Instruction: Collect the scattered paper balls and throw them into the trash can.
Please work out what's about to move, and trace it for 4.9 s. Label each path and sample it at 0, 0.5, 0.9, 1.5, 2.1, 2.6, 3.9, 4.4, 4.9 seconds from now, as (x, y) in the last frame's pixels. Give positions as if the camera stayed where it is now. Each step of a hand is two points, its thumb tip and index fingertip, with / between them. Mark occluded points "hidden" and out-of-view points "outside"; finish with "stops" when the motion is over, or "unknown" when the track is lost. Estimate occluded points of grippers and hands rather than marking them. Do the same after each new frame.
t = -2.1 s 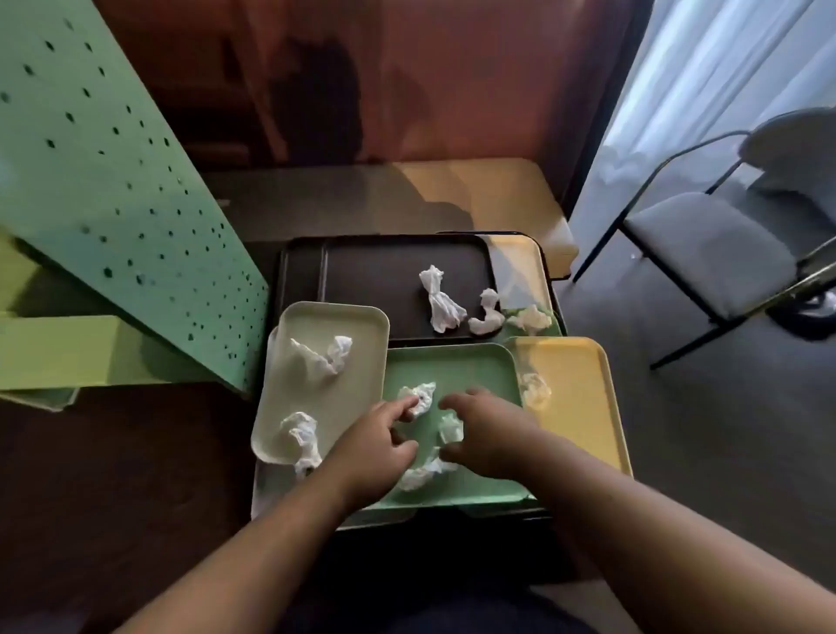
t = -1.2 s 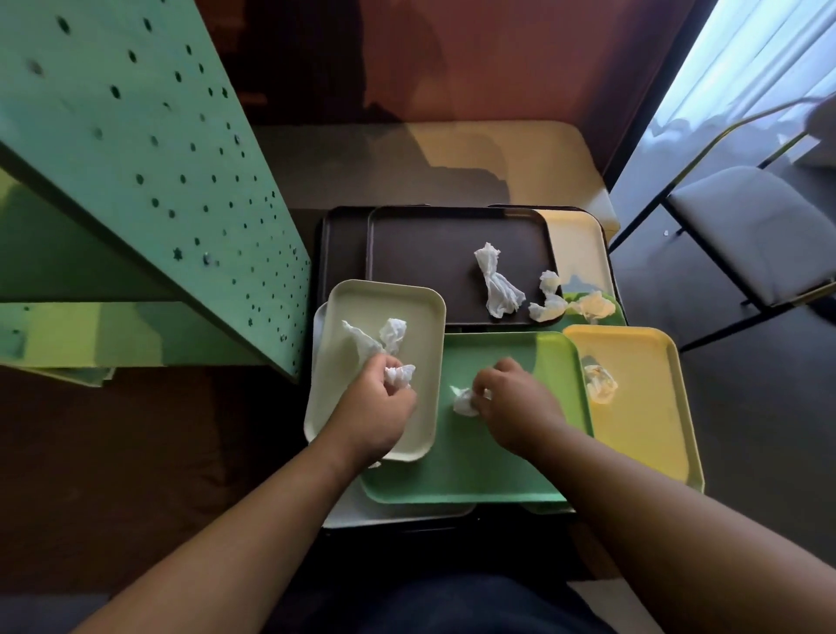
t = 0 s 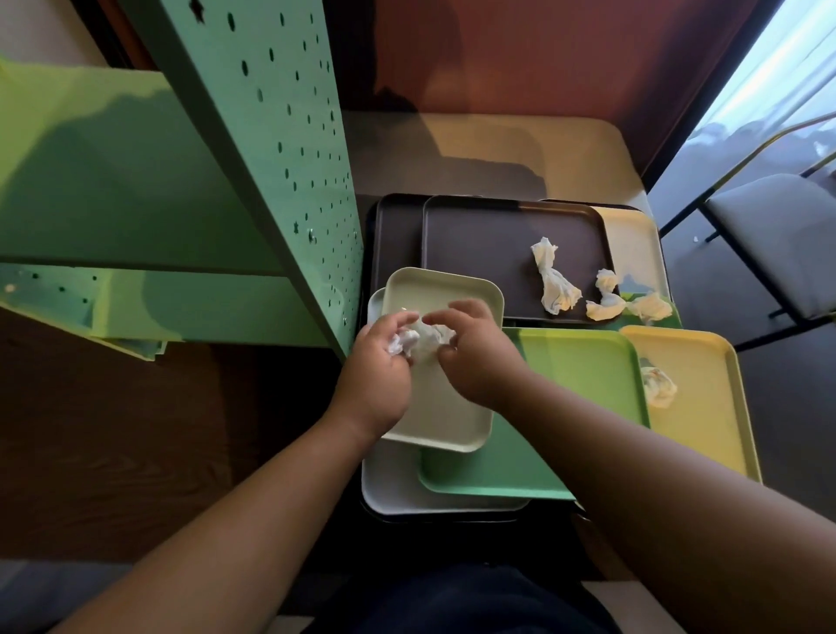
wad of crumpled white paper: (401, 341) (448, 322) (508, 312) (599, 341) (622, 348) (655, 356) (714, 410) outside outside
left hand: (399, 355)/(425, 323) (462, 324)/(461, 315) (507, 318)/(515, 307) (585, 326)/(596, 310) (614, 335)/(629, 314) (676, 314)/(646, 331) (740, 409)/(736, 393) outside outside
right hand: (449, 346)/(425, 320) (477, 353)/(466, 326) (554, 311)/(539, 301) (612, 308)/(606, 285) (670, 316)/(665, 295) (674, 331)/(668, 337) (759, 417)/(741, 365) outside outside

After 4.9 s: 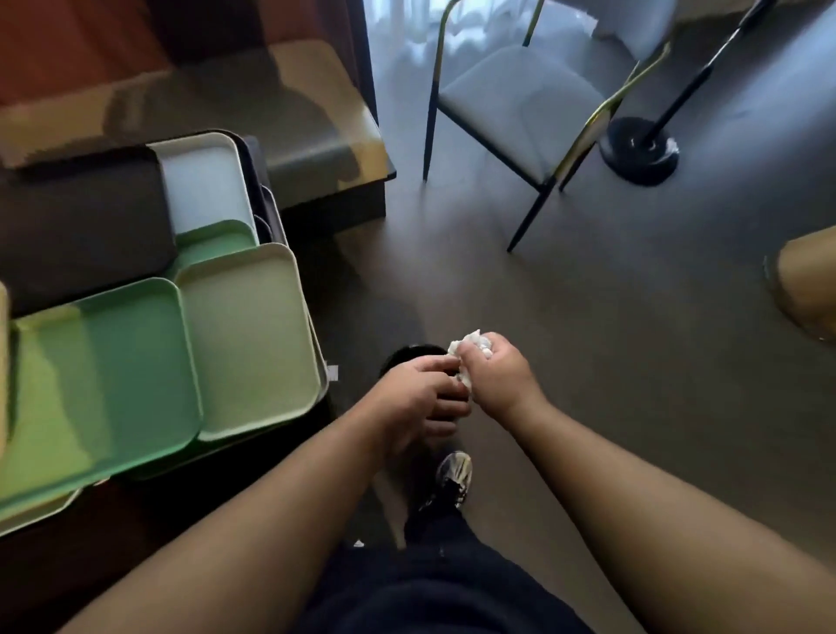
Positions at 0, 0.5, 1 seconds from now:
wad of crumpled white paper: (470, 350) (447, 373) hidden
left hand: (458, 398)/(477, 376) (427, 375)/(426, 366) (413, 341)/(406, 318)
right hand: (463, 345)/(466, 363) (462, 335)/(473, 358) (444, 317)/(439, 337)

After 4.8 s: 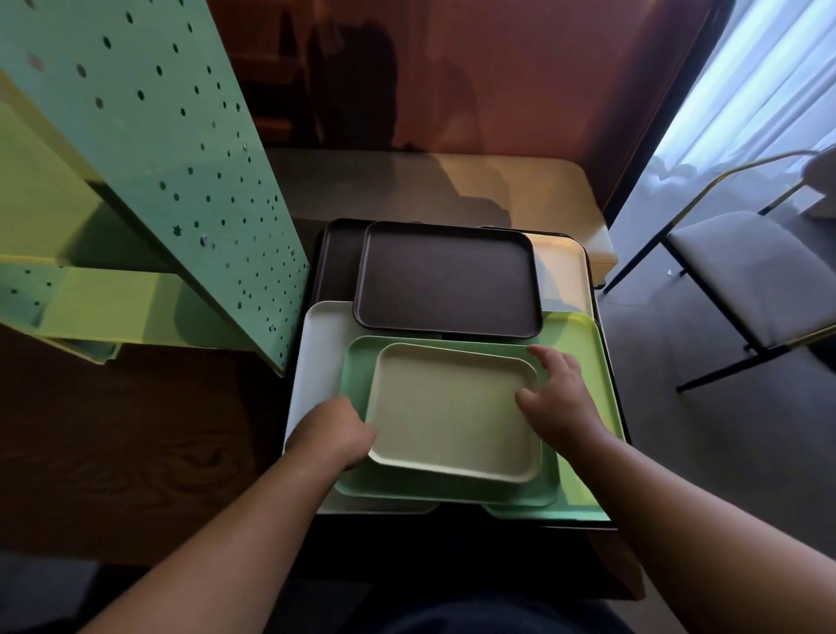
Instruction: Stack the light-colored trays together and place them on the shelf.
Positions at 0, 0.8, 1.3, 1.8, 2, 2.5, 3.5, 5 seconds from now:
small beige tray: (455, 412) (458, 284) (455, 272) (473, 259) (526, 289) (564, 364) (558, 440) (560, 396)
green tray: (448, 425) (453, 295) (447, 282) (465, 267) (497, 284) (563, 349) (549, 426) (556, 384)
left hand: (365, 429)/(347, 430) (383, 294)/(347, 272) (385, 283)/(355, 265) (348, 235)/(331, 220) (396, 234)/(397, 244) (523, 312)/(507, 299) (499, 365)/(457, 366) (509, 358)/(497, 357)
right hand: (522, 396)/(531, 350) (520, 281)/(531, 262) (504, 277)/(530, 263) (547, 285)/(547, 293) (597, 329)/(574, 329) (695, 345)/(651, 358) (615, 410)/(594, 407) (602, 363)/(600, 359)

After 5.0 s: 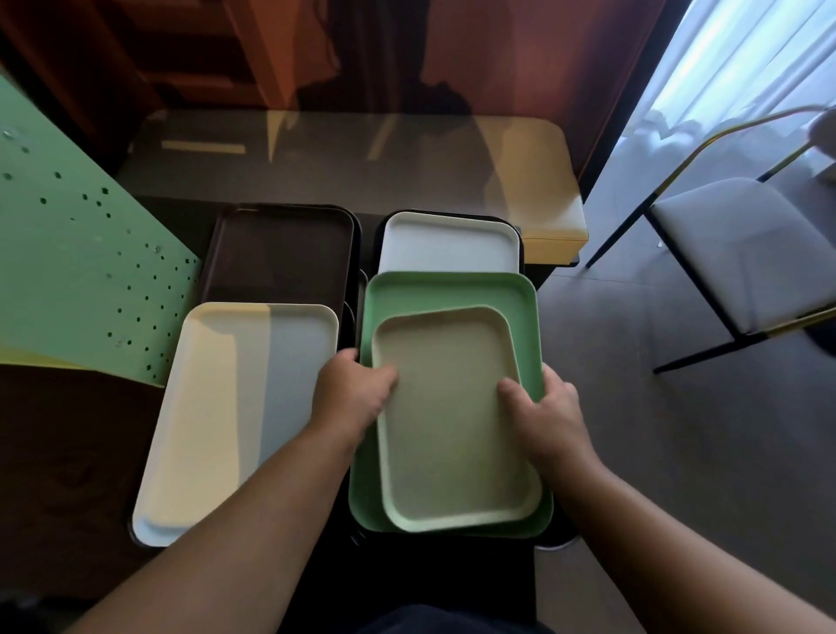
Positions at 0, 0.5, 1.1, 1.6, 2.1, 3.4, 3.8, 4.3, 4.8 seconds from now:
small beige tray: (452, 417) (452, 317) (449, 316) (444, 349) (464, 398) (241, 459) (225, 466) (247, 440) (260, 432)
green tray: (451, 403) (446, 308) (445, 308) (444, 284) (462, 351) (232, 443) (218, 452) (236, 427) (249, 422)
dark brown tray: hidden hidden hidden (444, 237) (460, 312) hidden hidden hidden hidden
white tray: (451, 246) hidden hidden (444, 217) (458, 278) hidden hidden hidden hidden
white tray: (242, 418) (242, 418) (242, 418) (242, 418) (242, 418) hidden (212, 314) hidden hidden
left hand: (393, 376)/(388, 371) (396, 297)/(385, 294) (416, 288)/(366, 272) (395, 352)/(377, 281) (402, 389)/(381, 325) (160, 401)/(172, 406) (159, 405)/(168, 409) (166, 383)/(184, 389) (198, 379)/(170, 379)
right hand: (501, 380)/(510, 371) (499, 280)/(511, 293) (496, 284)/(499, 298) (515, 332)/(535, 281) (518, 388)/(537, 344) (270, 393)/(317, 397) (252, 395)/(306, 404) (284, 379)/(323, 378) (299, 379)/(304, 393)

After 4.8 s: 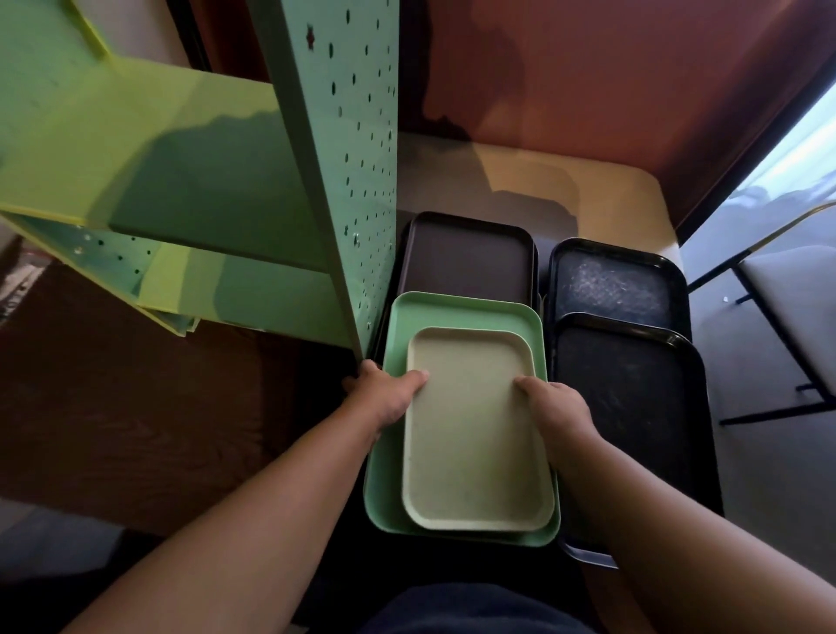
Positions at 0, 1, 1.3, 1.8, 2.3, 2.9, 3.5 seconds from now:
small beige tray: (475, 426) (484, 429) (512, 398) (500, 316) (507, 313) (621, 339) (761, 406)
green tray: (464, 416) (466, 427) (486, 406) (486, 320) (495, 315) (603, 334) (776, 375)
dark brown tray: (469, 259) (469, 259) (469, 259) (469, 259) (425, 234) (622, 165) (818, 216)
left hand: (429, 369)/(373, 366) (441, 387)/(403, 384) (470, 377)/(414, 342) (470, 295)/(421, 293) (477, 289)/(415, 277) (591, 308)/(513, 252) (686, 383)/(651, 305)
right hand: (515, 381)/(517, 395) (530, 375)/(520, 404) (555, 345)/(545, 373) (533, 281)/(532, 301) (546, 279)/(543, 296) (694, 305)/(669, 307) outside

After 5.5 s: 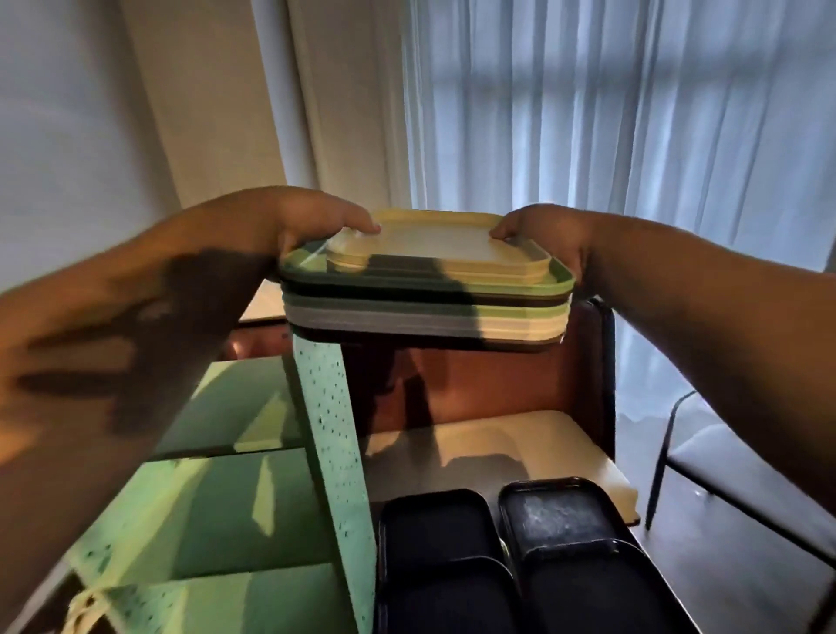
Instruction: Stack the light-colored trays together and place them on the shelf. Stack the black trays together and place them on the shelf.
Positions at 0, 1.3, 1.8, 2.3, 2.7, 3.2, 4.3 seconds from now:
small beige tray: (438, 243) (163, 292) (194, 349) (211, 366) (234, 362) (239, 352) hidden
green tray: (428, 277) (168, 330) (198, 387) (215, 408) (229, 408) (237, 405) hidden
dark brown tray: (428, 295) (168, 343) (197, 401) (214, 420) (225, 420) (232, 419) hidden
green tray: (428, 307) (168, 353) (197, 410) (214, 429) (225, 429) (231, 428) hidden
white tray: (428, 319) (168, 363) (196, 419) (213, 436) (224, 435) (231, 435) hidden
white tray: (428, 331) (168, 373) (195, 428) (212, 444) (223, 442) (230, 443) hidden
dark brown tray: (428, 342) (181, 382) (199, 438) (214, 452) (224, 449) (229, 450) hidden
left hand: (382, 237)/(365, 265) (136, 287)/(135, 286) (168, 336)/(164, 349) (198, 347)/(188, 351) (228, 340)/(217, 340) (272, 266)/(274, 255) (582, 629)/(537, 579)
right hand: (498, 236)/(502, 246) (242, 274)/(260, 278) (247, 328)/(268, 340) (258, 355)/(263, 329) (273, 337)/(289, 324) (318, 254)/(321, 272) (664, 596)/(665, 578)

